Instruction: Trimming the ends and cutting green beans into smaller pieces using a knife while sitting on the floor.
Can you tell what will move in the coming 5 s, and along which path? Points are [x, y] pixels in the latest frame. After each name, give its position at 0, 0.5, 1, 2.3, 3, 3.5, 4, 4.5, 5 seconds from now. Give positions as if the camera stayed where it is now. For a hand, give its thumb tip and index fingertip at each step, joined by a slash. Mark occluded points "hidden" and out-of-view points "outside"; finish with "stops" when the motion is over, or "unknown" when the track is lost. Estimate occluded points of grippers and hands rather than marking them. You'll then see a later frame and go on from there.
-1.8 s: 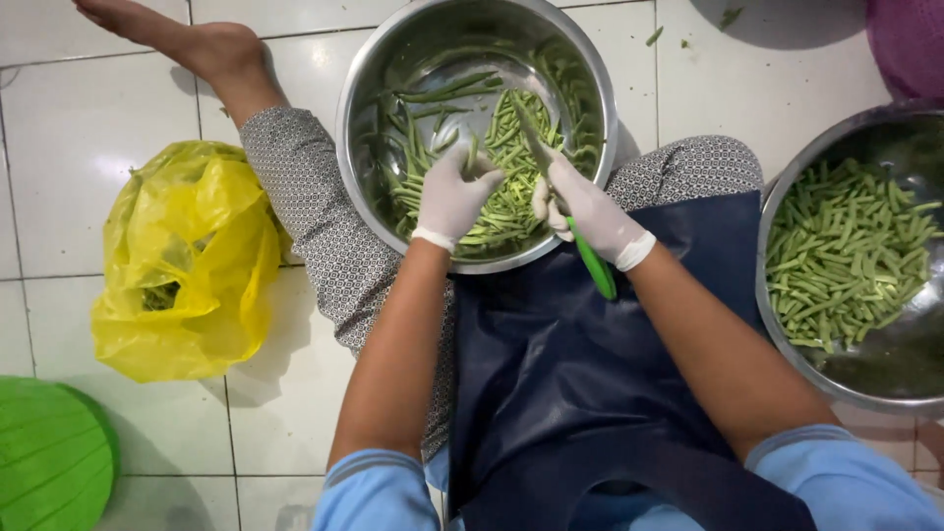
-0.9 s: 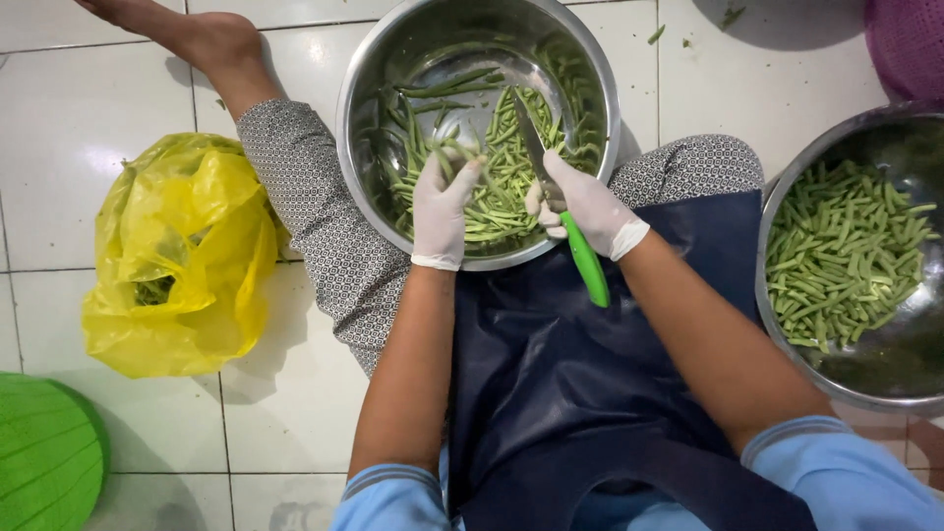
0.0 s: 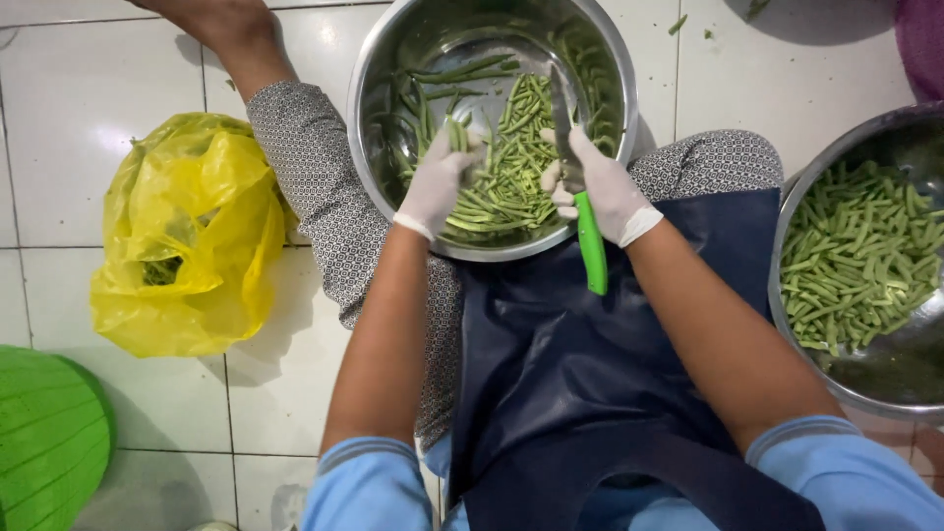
green-handled knife: [577, 180] [579, 183] [548, 198] [523, 212] [532, 209] [563, 195] [589, 183] [581, 186] [544, 207]
bunch of green beans: [457, 139] [467, 177] [475, 167] [426, 162] [439, 164] [394, 164] [427, 138] [446, 189] [460, 181]
left hand: [475, 158]/[484, 135] [467, 187]/[475, 173] [489, 179]/[482, 161] [410, 151]/[414, 143] [415, 150]/[421, 141] [358, 157]/[360, 138] [449, 150]/[442, 143] [447, 190]/[455, 188] [457, 201]/[463, 181]
right hand: [578, 123]/[539, 140] [587, 125]/[540, 142] [535, 126]/[516, 196] [517, 150]/[493, 203] [528, 150]/[495, 203] [561, 140]/[529, 184] [575, 130]/[558, 146] [567, 135]/[542, 148] [521, 160]/[518, 209]

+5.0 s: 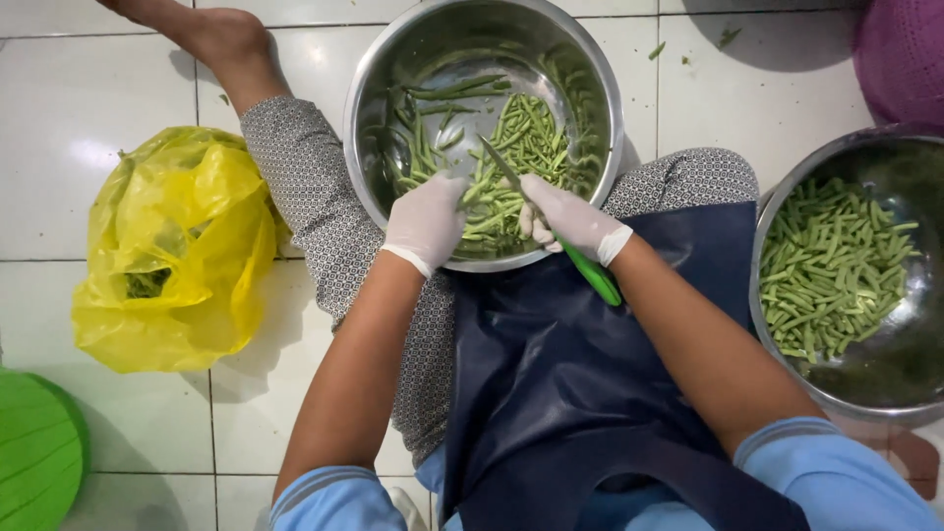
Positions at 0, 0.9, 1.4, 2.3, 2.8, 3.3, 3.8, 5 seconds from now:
green-handled knife: [547, 223] [555, 205] [558, 209] [532, 217] [594, 179] [592, 202] [568, 203] [552, 211]
bunch of green beans: [463, 193] [444, 175] [412, 174] [471, 171] [435, 167] [485, 198] [496, 181] [469, 170]
left hand: [459, 212]/[466, 193] [461, 169]/[468, 158] [401, 167]/[402, 156] [463, 165]/[465, 160] [463, 172]/[468, 163] [497, 217]/[493, 204] [514, 208]/[505, 196] [497, 168]/[492, 164]
right hand: [527, 175]/[521, 224] [541, 151]/[518, 193] [542, 139]/[523, 178] [522, 172]/[502, 210] [579, 127]/[568, 125] [578, 139]/[553, 154] [550, 158]/[538, 183] [544, 139]/[519, 216]

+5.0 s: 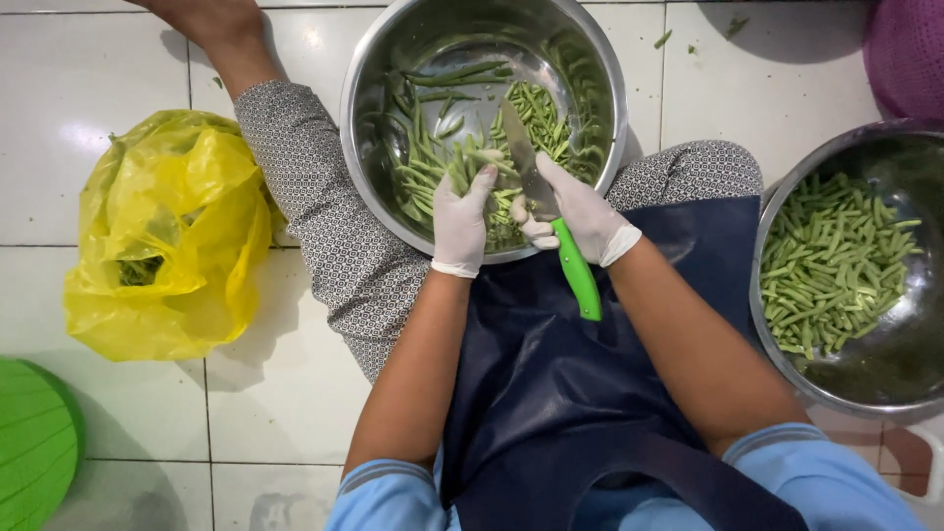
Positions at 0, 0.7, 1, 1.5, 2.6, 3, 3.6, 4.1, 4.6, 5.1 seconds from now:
green-handled knife: [550, 209] [601, 172] [600, 176] [596, 179] [566, 187] [561, 201] [546, 203] [571, 220] [881, 298] [874, 367]
bunch of green beans: [466, 167] [469, 138] [488, 152] [486, 172] [476, 166] [465, 156] [472, 168] [496, 178] [650, 202] [840, 303]
left hand: [495, 164]/[490, 160] [495, 165]/[496, 136] [505, 170]/[491, 149] [498, 181]/[486, 174] [514, 169]/[506, 172] [500, 158]/[490, 152] [504, 167]/[499, 157] [540, 187]/[527, 177] [682, 209]/[683, 202] [882, 320]/[863, 310]
right hand: [543, 136]/[517, 214] [602, 107]/[561, 130] [604, 114]/[561, 133] [596, 118]/[555, 140] [559, 129]/[532, 174] [551, 136]/[521, 180] [541, 140]/[504, 179] [560, 181]/[537, 160] [905, 257]/[866, 230] [880, 346]/[902, 315]

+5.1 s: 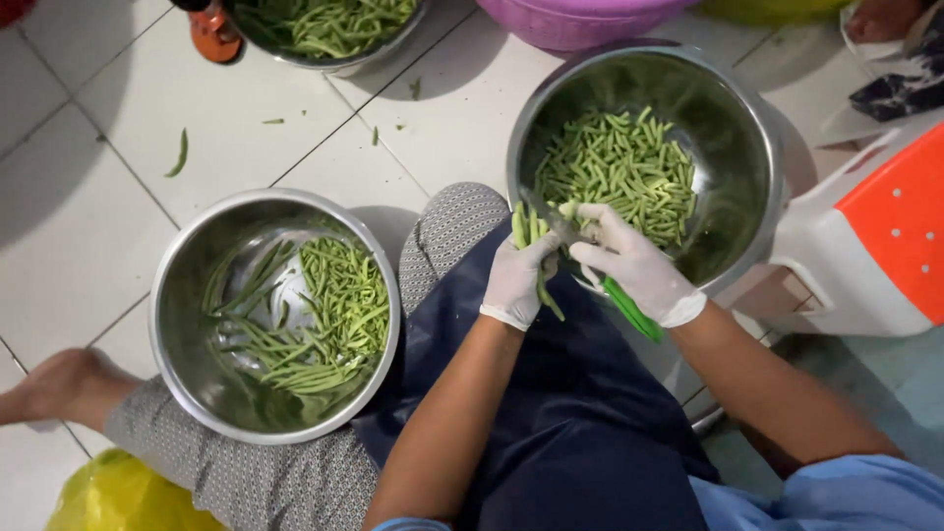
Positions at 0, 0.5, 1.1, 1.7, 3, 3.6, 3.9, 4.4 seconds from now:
green-handled knife: [590, 264] [613, 273] [632, 267] [638, 266] [513, 303] [371, 324] [375, 331] [410, 336]
bunch of green beans: [533, 243] [559, 249] [559, 249] [553, 260] [431, 299] [255, 462] [263, 459] [350, 344]
left hand: [565, 231]/[550, 234] [591, 245]/[580, 244] [585, 237]/[584, 236] [585, 247]/[580, 244] [458, 279]/[454, 271] [247, 437]/[247, 424] [254, 433]/[253, 421] [365, 323]/[368, 317]
right hand: [576, 250]/[573, 216] [602, 240]/[596, 232] [617, 231]/[606, 205] [627, 233]/[610, 211] [490, 288]/[465, 252] [345, 338]/[338, 313] [352, 350]/[352, 321] [390, 317]/[357, 303]

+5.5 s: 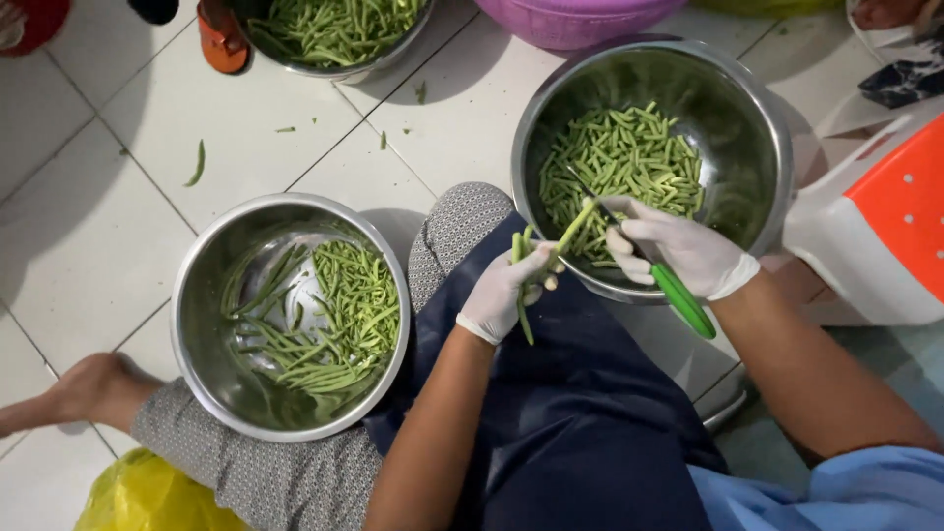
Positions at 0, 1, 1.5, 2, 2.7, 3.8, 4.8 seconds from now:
bunch of green beans: [535, 267] [562, 268] [568, 243] [559, 242] [571, 245] stops
left hand: [548, 250]/[556, 252] [588, 265]/[584, 264] [595, 232]/[592, 226] [595, 229]/[589, 224] [584, 229]/[595, 220] [605, 252]/[599, 247] [587, 245]/[589, 235]
right hand: [627, 228]/[596, 204] [630, 214]/[622, 196] [615, 241]/[606, 213] [644, 208]/[633, 209] [634, 216]/[616, 189] [625, 223]/[615, 206] [640, 214]/[619, 190]

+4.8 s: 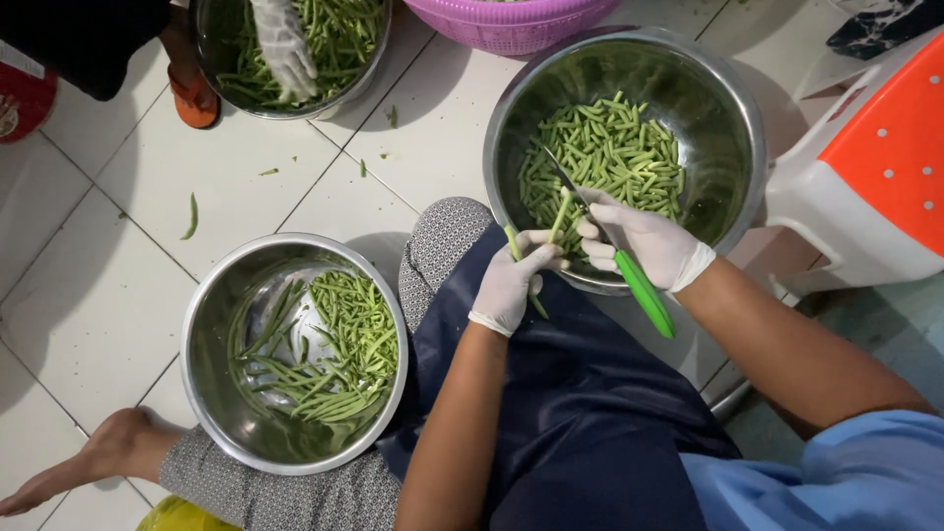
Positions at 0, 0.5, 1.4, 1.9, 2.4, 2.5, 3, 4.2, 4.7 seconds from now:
green-handled knife: [609, 242] [595, 259] [608, 256] [596, 269] [614, 240] [610, 244] [606, 246] [596, 255] [630, 218]
bunch of green beans: [534, 254] [532, 255] [535, 250] [549, 259] [563, 234] [563, 234] [568, 240] [567, 230] hidden
left hand: [554, 248]/[556, 237] [556, 241]/[553, 240] [556, 215]/[559, 227] [562, 259]/[568, 234] [553, 277]/[556, 267] [553, 275]/[555, 267] [560, 269]/[559, 264] [564, 246]/[560, 223] [528, 245]/[517, 215]
right hand: [596, 211]/[572, 191] [575, 244]/[560, 212] [594, 222]/[565, 215] [572, 254]/[546, 222] [596, 212]/[574, 189] [594, 219]/[572, 193] [587, 221]/[574, 204] [581, 227]/[569, 214] [619, 173]/[592, 170]

